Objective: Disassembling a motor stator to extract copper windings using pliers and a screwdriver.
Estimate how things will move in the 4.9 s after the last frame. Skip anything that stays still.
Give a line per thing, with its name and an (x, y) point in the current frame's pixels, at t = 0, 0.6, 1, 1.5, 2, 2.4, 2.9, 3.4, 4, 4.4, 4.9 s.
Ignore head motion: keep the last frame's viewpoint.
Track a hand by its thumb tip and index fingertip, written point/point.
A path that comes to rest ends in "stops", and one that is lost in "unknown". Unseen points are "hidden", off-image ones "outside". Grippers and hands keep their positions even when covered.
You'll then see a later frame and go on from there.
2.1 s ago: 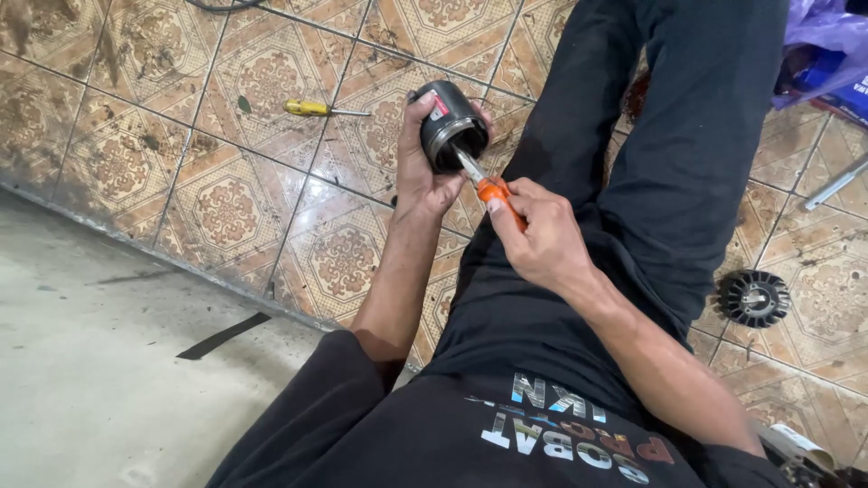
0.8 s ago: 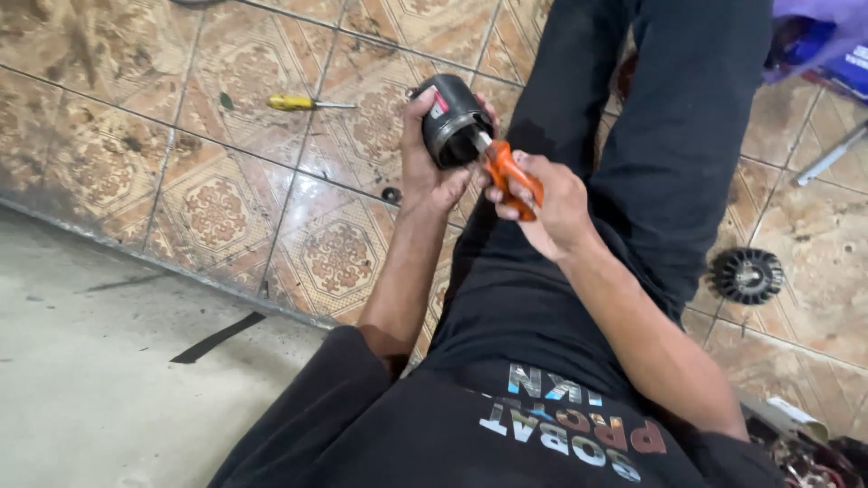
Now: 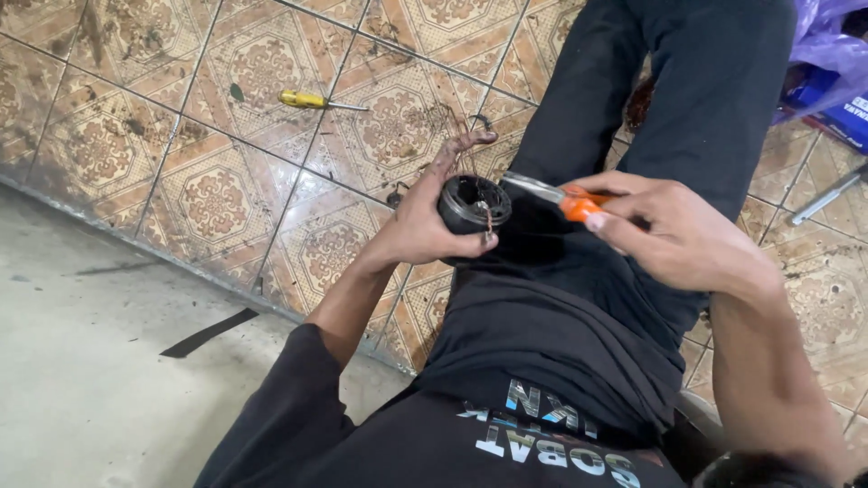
black cylindrical motor stator: (473, 209) (483, 217) (477, 216) (452, 200) (437, 201) (434, 191) (441, 194) (433, 191) (431, 182) (419, 183) (424, 151)
orange-handled long-nose pliers: (572, 205) (540, 207) (564, 175) (555, 91) (555, 133) (511, 178) (482, 188) (491, 193) (495, 201) (518, 202) (467, 218)
left hand: (495, 236)/(484, 135) (496, 252)/(478, 146) (489, 250)/(494, 150) (470, 240)/(457, 132) (458, 235)/(444, 138) (455, 219)/(423, 138) (463, 224)/(436, 140) (449, 210)/(413, 152) (461, 204)/(424, 164) (446, 179)/(414, 166) (408, 120)/(428, 128)
right hand: (591, 217)/(627, 256) (559, 208)/(600, 243) (585, 175)/(548, 185) (612, 79)/(617, 118) (579, 136)/(580, 161) (523, 192)/(548, 226) (488, 209)/(515, 228) (500, 204)/(523, 239) (504, 211)/(520, 246) (540, 211)/(566, 250) (492, 196)/(521, 243)

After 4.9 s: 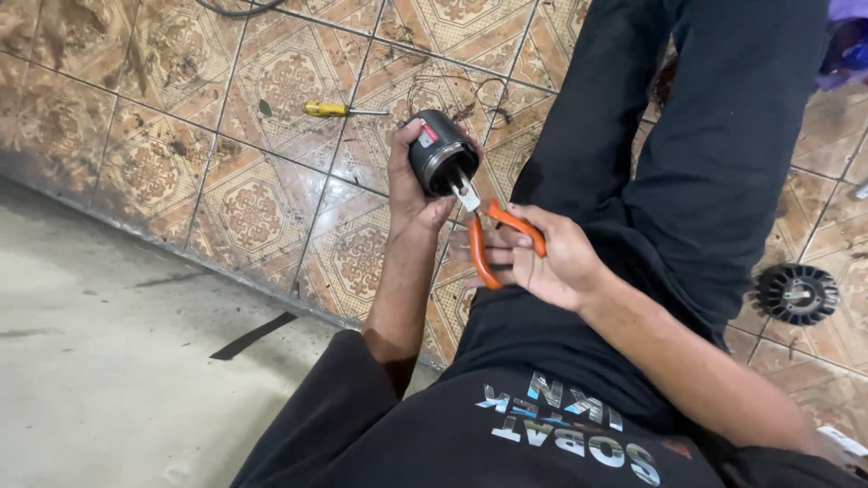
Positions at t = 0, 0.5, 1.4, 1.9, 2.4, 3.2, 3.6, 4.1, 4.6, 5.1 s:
black cylindrical motor stator: (439, 152) (439, 152) (444, 151) (437, 145) (445, 146) (442, 147) (446, 148) (460, 155) (478, 170) (469, 161)
orange-handled long-nose pliers: (483, 217) (473, 195) (487, 218) (503, 225) (506, 222) (508, 228) (510, 219) (503, 212) (515, 222) (601, 163)
left hand: (421, 123)/(443, 128) (423, 121)/(446, 125) (425, 124)/(442, 129) (419, 119)/(434, 121) (427, 114)/(457, 116) (423, 116)/(457, 117) (427, 117)/(463, 118) (451, 126)/(465, 124) (497, 154)/(488, 141) (495, 161)/(482, 107)
right hand: (507, 193)/(538, 239) (496, 183)/(508, 216) (496, 196)/(515, 235) (515, 244)/(530, 277) (508, 245)/(519, 257) (513, 246)/(523, 261) (512, 244)/(520, 253) (513, 226)/(523, 257) (512, 214)/(526, 253) (623, 172)/(647, 216)

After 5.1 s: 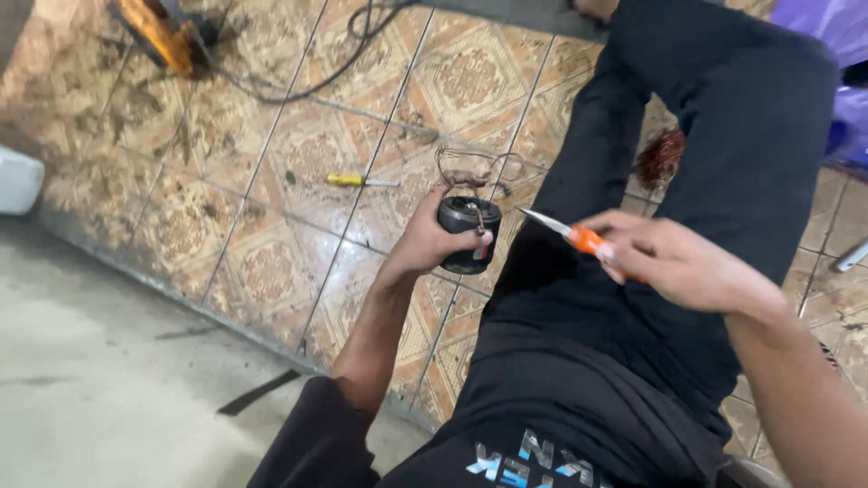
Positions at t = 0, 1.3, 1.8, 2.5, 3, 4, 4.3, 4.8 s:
black cylindrical motor stator: (468, 233) outside outside (719, 183) (686, 190) (598, 111) (587, 87) (559, 70)
orange-handled long-nose pliers: (580, 239) outside outside outside outside (752, 37) outside (709, 152)
left hand: (490, 234)/(480, 188) outside outside (734, 257)/(772, 117) (713, 255)/(711, 135) (636, 100)/(571, 87) (592, 49)/(575, 43) (541, 12)/(558, 29)
right hand: (599, 247)/(624, 285) outside outside outside outside/(849, 283) (754, 57)/(748, 99) outside/(787, 49) (767, 160)/(690, 148)

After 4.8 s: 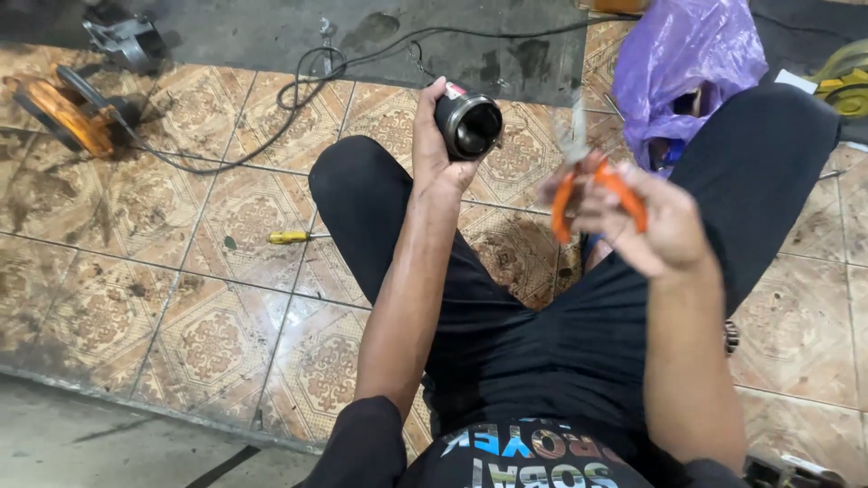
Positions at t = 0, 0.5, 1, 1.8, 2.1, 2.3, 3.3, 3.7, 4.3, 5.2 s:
black cylindrical motor stator: (467, 122) (476, 121) (462, 120) (465, 120) (482, 126) (503, 138) (496, 144) (487, 147) (488, 148) (499, 150)
orange-handled long-nose pliers: (585, 168) (493, 164) (477, 156) (484, 164) (493, 172) (518, 178) (509, 184) (513, 191) stops
left hand: (444, 80)/(459, 91) (459, 79)/(487, 94) (448, 80)/(477, 105) (450, 82)/(466, 100) (471, 89)/(488, 100) (494, 106)/(498, 113) (482, 116)/(492, 125) (470, 117)/(499, 126) (469, 118)/(492, 122) (485, 122)/(497, 120)
right hand: (622, 168)/(571, 167) (528, 147)/(525, 185) (497, 148)/(472, 162) (496, 156)/(495, 186) (507, 173)/(507, 196) (528, 181)/(533, 200) (525, 179)/(518, 199) (530, 190)/(521, 212) (530, 187)/(528, 211) (525, 194)/(522, 214)

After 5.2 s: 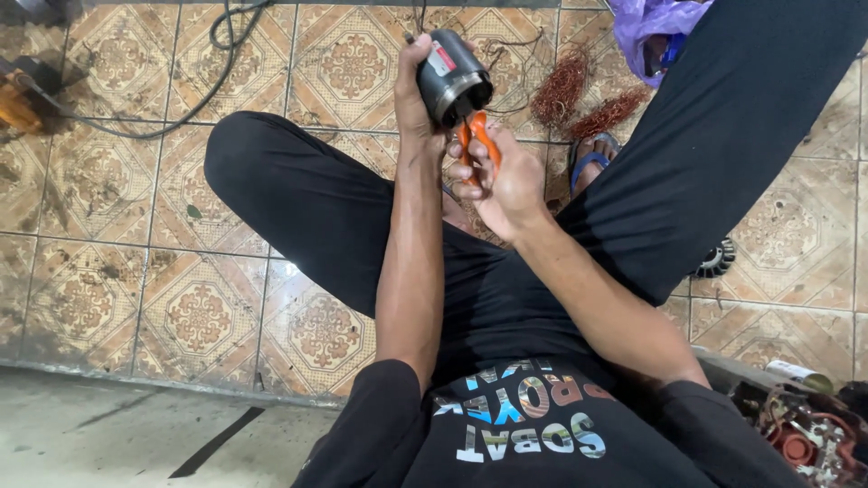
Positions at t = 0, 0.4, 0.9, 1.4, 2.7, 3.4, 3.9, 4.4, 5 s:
black cylindrical motor stator: (452, 76) (450, 77) (424, 75) (421, 82) (433, 74) (432, 67) (424, 72) (434, 73) (444, 70)
orange-handled long-nose pliers: (473, 127) (470, 130) (470, 142) (473, 162) (486, 140) (492, 129) (489, 127) (496, 132) (495, 134)
left hand: (428, 42)/(447, 37) (423, 39)/(451, 37) (394, 42)/(413, 48) (383, 50)/(398, 54) (409, 27)/(418, 50) (397, 27)/(417, 45) (379, 41)/(413, 51) (407, 30)/(424, 46) (413, 36)/(435, 45)
right hand: (486, 129)/(484, 154) (475, 140)/(469, 163) (479, 154)/(481, 184) (482, 171)/(492, 202) (492, 157)/(503, 175) (491, 145)/(513, 178) (486, 142)/(500, 168) (480, 147)/(505, 167) (490, 154)/(509, 171)

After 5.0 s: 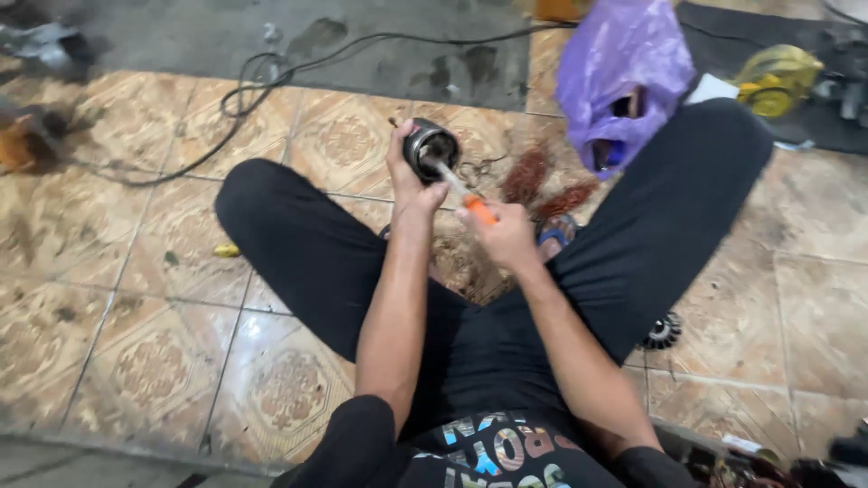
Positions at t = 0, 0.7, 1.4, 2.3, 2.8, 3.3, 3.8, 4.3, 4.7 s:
black cylindrical motor stator: (430, 149) (467, 162) (456, 173) (476, 170) (489, 164) (481, 159) stops
orange-handled long-nose pliers: (471, 202) (487, 207) (531, 145) (518, 123) (558, 71) (547, 110) (526, 130) (535, 137) (520, 127)
left hand: (407, 120)/(424, 129) (486, 152)/(463, 139) (500, 172)/(442, 119) (511, 186)/(470, 115) (513, 190)/(496, 129) (507, 175)/(471, 126) stops
right hand: (466, 218)/(482, 233) (474, 198)/(481, 222) (519, 151)/(536, 148) (505, 119)/(540, 156) (562, 60)/(566, 97) (546, 107)/(548, 141) (537, 135)/(570, 163) (547, 128)/(577, 162) (534, 128)/(557, 159)

